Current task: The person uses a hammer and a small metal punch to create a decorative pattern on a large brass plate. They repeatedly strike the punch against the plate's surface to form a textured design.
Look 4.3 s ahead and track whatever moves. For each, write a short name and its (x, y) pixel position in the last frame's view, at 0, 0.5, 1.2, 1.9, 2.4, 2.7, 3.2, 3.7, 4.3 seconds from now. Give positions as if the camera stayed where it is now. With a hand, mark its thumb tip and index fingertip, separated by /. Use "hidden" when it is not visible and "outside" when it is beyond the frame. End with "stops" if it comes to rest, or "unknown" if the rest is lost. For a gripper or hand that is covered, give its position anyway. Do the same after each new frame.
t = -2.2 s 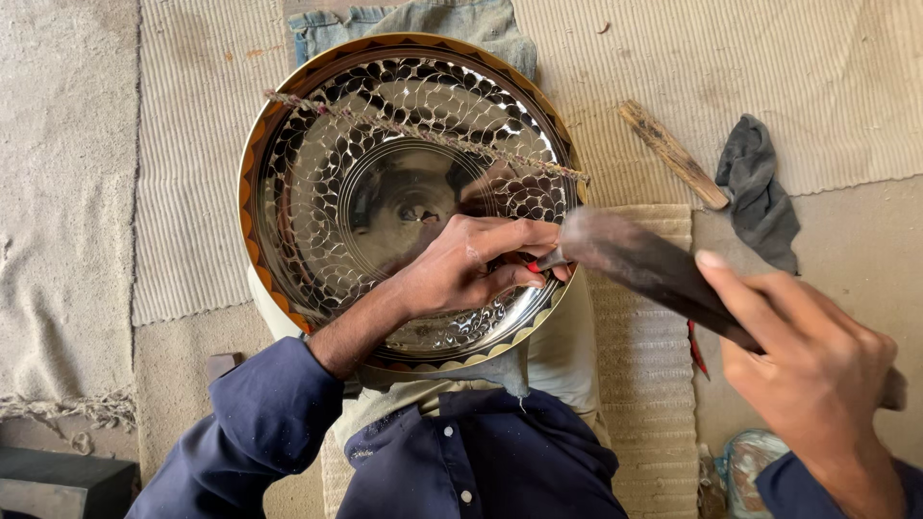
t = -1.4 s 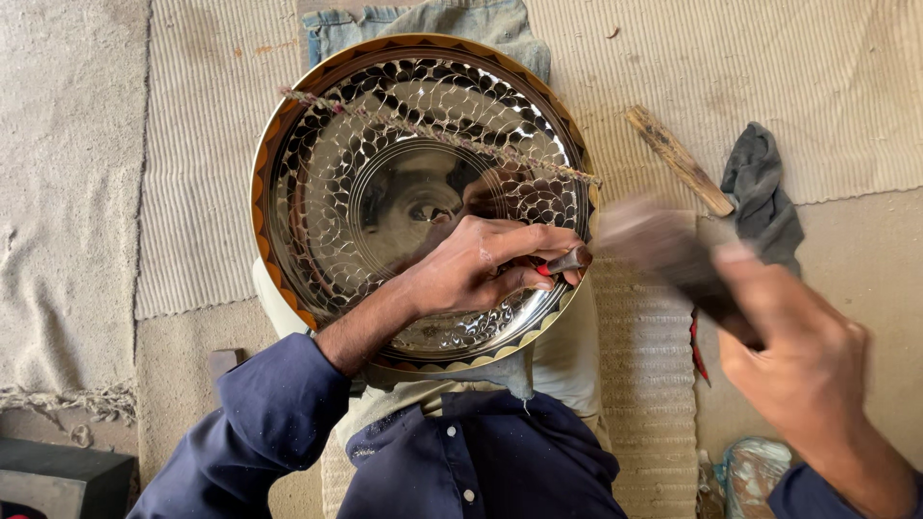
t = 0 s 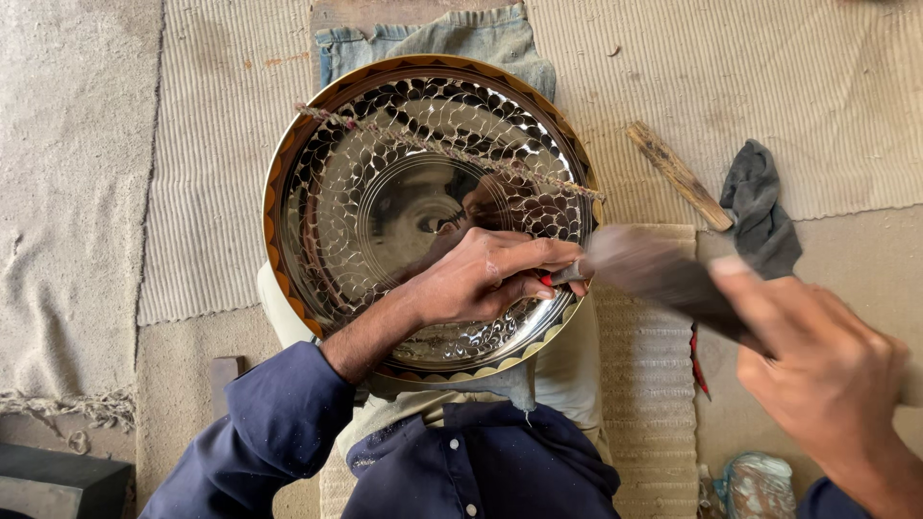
dark wooden mallet stick: (714, 303) (767, 258) (773, 264) (727, 260) (710, 271) (763, 228) (708, 276) (739, 239) (670, 263)
small metal punch with red band: (565, 274) (565, 269) (570, 268) (571, 260) (571, 259) (572, 259) (570, 260) (573, 257) (558, 252)
left hand: (545, 292)/(580, 249) (542, 283)/(577, 244) (553, 284)/(584, 241) (560, 281)/(582, 234) (558, 279)/(583, 229) (559, 280)/(579, 233) (564, 285)/(584, 240) (559, 279)/(582, 233) (555, 271)/(574, 230)
right hand: (750, 333)/(735, 263) (727, 313)/(761, 259) (737, 314)/(782, 239) (732, 305)/(770, 226) (752, 305)/(745, 226) (734, 300)/(797, 196) (740, 301)/(712, 227) (726, 303)/(773, 201) (682, 303)/(707, 228)

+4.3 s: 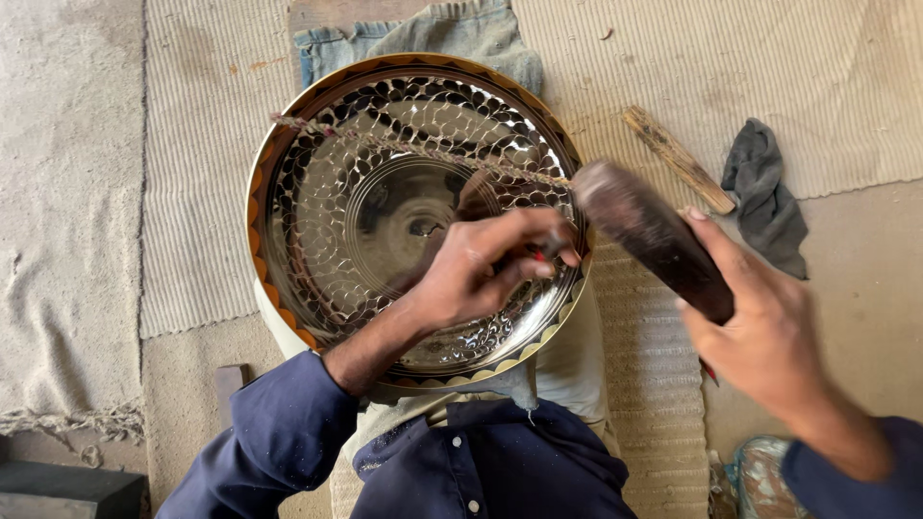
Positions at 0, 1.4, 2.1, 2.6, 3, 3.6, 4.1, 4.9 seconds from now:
dark wooden mallet stick: (666, 252) (686, 300) (727, 270) (697, 285) (699, 293) (671, 285) (659, 316) (670, 301)
small metal punch with red band: (549, 248) (551, 261) (559, 261) (558, 260) (558, 261) (551, 256) (441, 272) (448, 264)
left hand: (548, 267)/(565, 225) (536, 270)/(575, 238) (540, 280)/(572, 239) (541, 279)/(577, 238) (536, 274)/(574, 233) (536, 268)/(571, 225) (456, 296)/(449, 252) (469, 283)/(446, 243)
right hand: (681, 292)/(701, 215) (720, 329)/(708, 261) (706, 321)/(751, 242) (732, 317)/(728, 256) (724, 319)/(733, 249) (709, 319)/(705, 253) (581, 337)/(617, 316) (611, 345)/(644, 325)

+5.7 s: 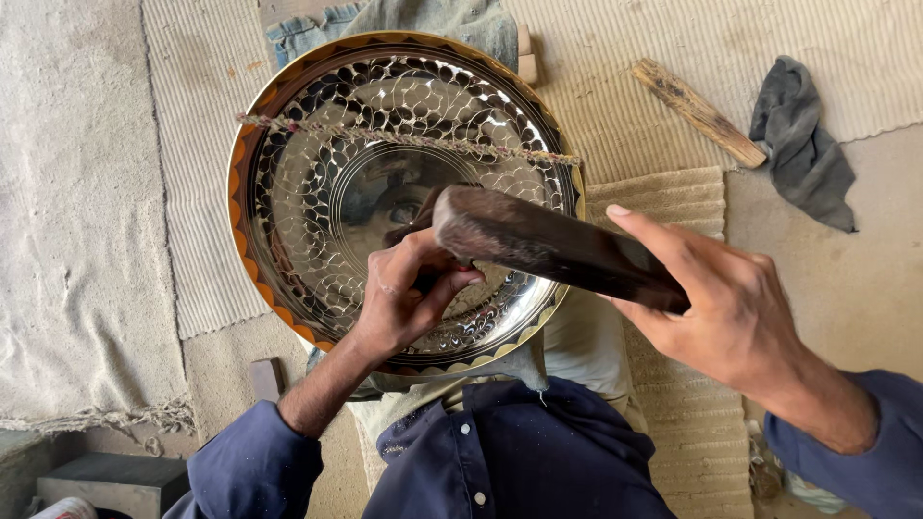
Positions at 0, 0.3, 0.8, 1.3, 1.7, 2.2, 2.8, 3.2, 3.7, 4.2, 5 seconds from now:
dark wooden mallet stick: (591, 259) (606, 232) (586, 236) (588, 228) (587, 215) (600, 236) (602, 241) (595, 208) (611, 221) (580, 236) (581, 237)
left hand: (475, 275)/(463, 230) (475, 275)/(464, 234) (477, 274)/(471, 243) (476, 274)/(475, 237) (473, 274)/(475, 235) (477, 278)/(474, 239) (476, 274)/(477, 243) (472, 272)/(470, 234) (464, 280)/(472, 246) (463, 280)/(467, 241) (471, 284)/(479, 248)
right hand: (613, 294)/(623, 212) (638, 271)/(670, 200) (634, 244)/(602, 191) (648, 240)/(594, 200) (641, 238)/(593, 197) (641, 240)/(607, 186) (646, 244)/(606, 192) (638, 237)/(622, 170) (656, 246)/(667, 166) (632, 259)/(602, 201) (636, 264)/(603, 202)

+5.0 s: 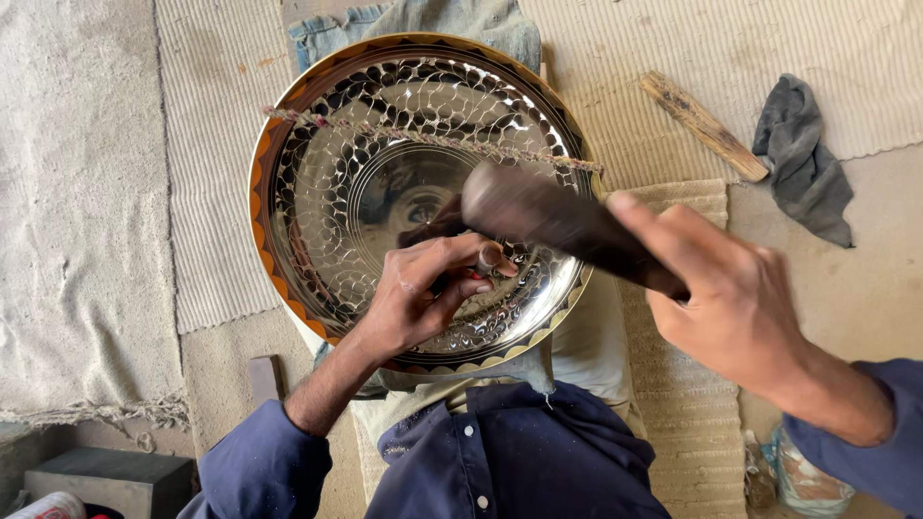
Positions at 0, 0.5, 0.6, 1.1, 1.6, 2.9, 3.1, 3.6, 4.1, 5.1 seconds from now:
dark wooden mallet stick: (598, 241) (614, 228) (627, 252) (633, 198) (605, 245) (578, 227) (582, 228) (595, 247) (586, 234) (607, 191)
small metal punch with red band: (487, 261) (489, 261) (487, 263) (472, 249) (450, 249) (455, 263) (458, 264) (461, 272) (462, 265) (452, 258)
left hand: (487, 284)/(497, 248) (481, 285)/(487, 241) (481, 284)/(490, 246) (479, 270)/(481, 233) (464, 267)/(452, 227) (465, 283)/(453, 252) (467, 284)/(457, 250) (470, 284)/(459, 259) (467, 286)/(468, 255) (463, 279)/(454, 241)
right hand: (651, 269)/(624, 207) (667, 250)/(614, 208) (662, 258)/(624, 203) (649, 265)/(666, 173) (657, 258)/(605, 212) (625, 250)/(595, 196) (622, 249)/(597, 194) (625, 247)/(579, 208) (629, 244)/(595, 188) (633, 237)/(633, 171)

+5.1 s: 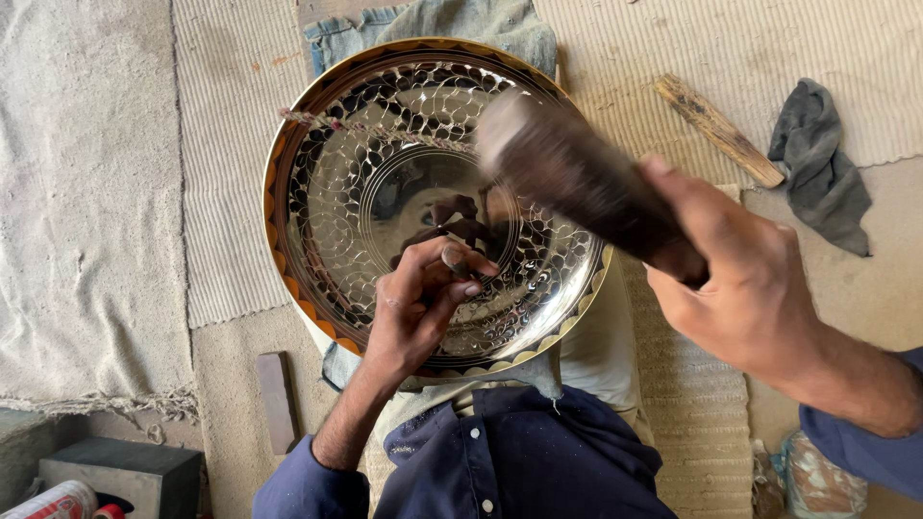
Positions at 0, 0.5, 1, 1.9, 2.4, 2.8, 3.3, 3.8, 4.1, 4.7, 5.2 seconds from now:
dark wooden mallet stick: (613, 199) (619, 250) (616, 258) (572, 237) (604, 255) (591, 242) (586, 238) (627, 246) (590, 263) (730, 370) (828, 500)
small metal punch with red band: (457, 262) (419, 275) (430, 276) (449, 278) (452, 278) (455, 279) (455, 280) (430, 279) (415, 278) (530, 329) (540, 350)
left hand: (468, 283)/(459, 246) (451, 293)/(416, 259) (465, 301)/(451, 276) (464, 302)/(453, 270) (472, 299)/(456, 283) (470, 301)/(460, 266) (469, 303)/(461, 270) (467, 299)/(451, 282) (439, 291)/(411, 261) (518, 348)/(555, 307) (504, 358)/(559, 344)
right hand: (640, 245)/(640, 181) (668, 247)/(582, 214) (652, 245)/(562, 235) (623, 248)/(568, 199) (627, 250)/(558, 212) (629, 244)/(553, 211) (628, 246)/(568, 198) (641, 234)/(564, 214) (634, 271)/(584, 219) (652, 401)/(664, 401) (689, 450)/(715, 453)

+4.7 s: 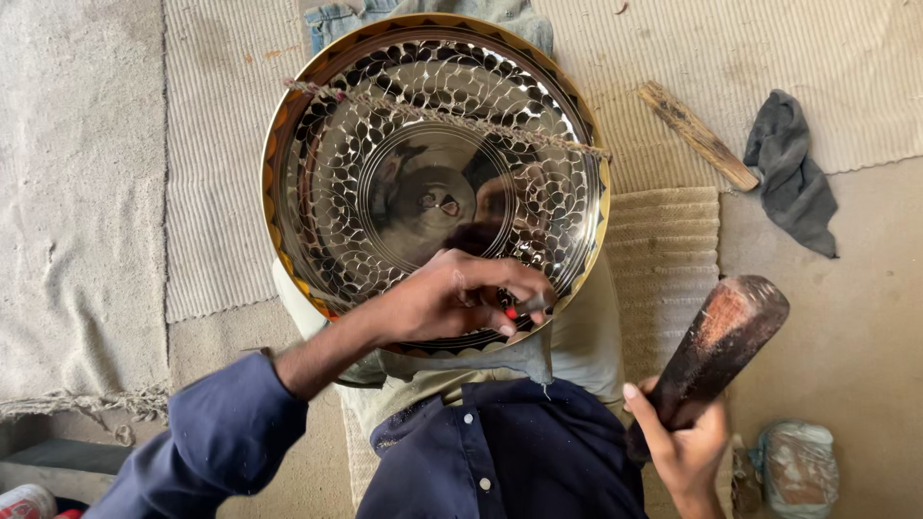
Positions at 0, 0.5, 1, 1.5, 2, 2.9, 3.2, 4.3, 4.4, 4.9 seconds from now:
dark wooden mallet stick: (707, 360) (797, 479) (652, 378) (637, 355) (668, 343) (712, 314) (649, 336) (709, 339) (723, 354) (683, 316)
small metal punch with red band: (525, 308) (533, 331) (535, 321) (531, 320) (537, 317) (537, 315) (533, 316) (463, 230) (456, 239) (487, 236)
left hand: (512, 329)/(551, 286) (496, 340)/(553, 324) (508, 337)/(559, 308) (512, 336)/(560, 303) (510, 332)/(561, 299) (503, 325)/(557, 296) (484, 312)/(553, 298) (470, 253)/(471, 207) (471, 261)/(466, 217) (494, 268)/(494, 217)
right hand: (633, 391)/(644, 392) (668, 438)/(693, 438) (641, 415)/(687, 378) (665, 392)/(665, 346) (662, 380)/(705, 311) (674, 362)/(719, 302) (676, 365)/(680, 310) (632, 350)/(662, 328) (624, 345)/(702, 303) (612, 356)/(651, 342)

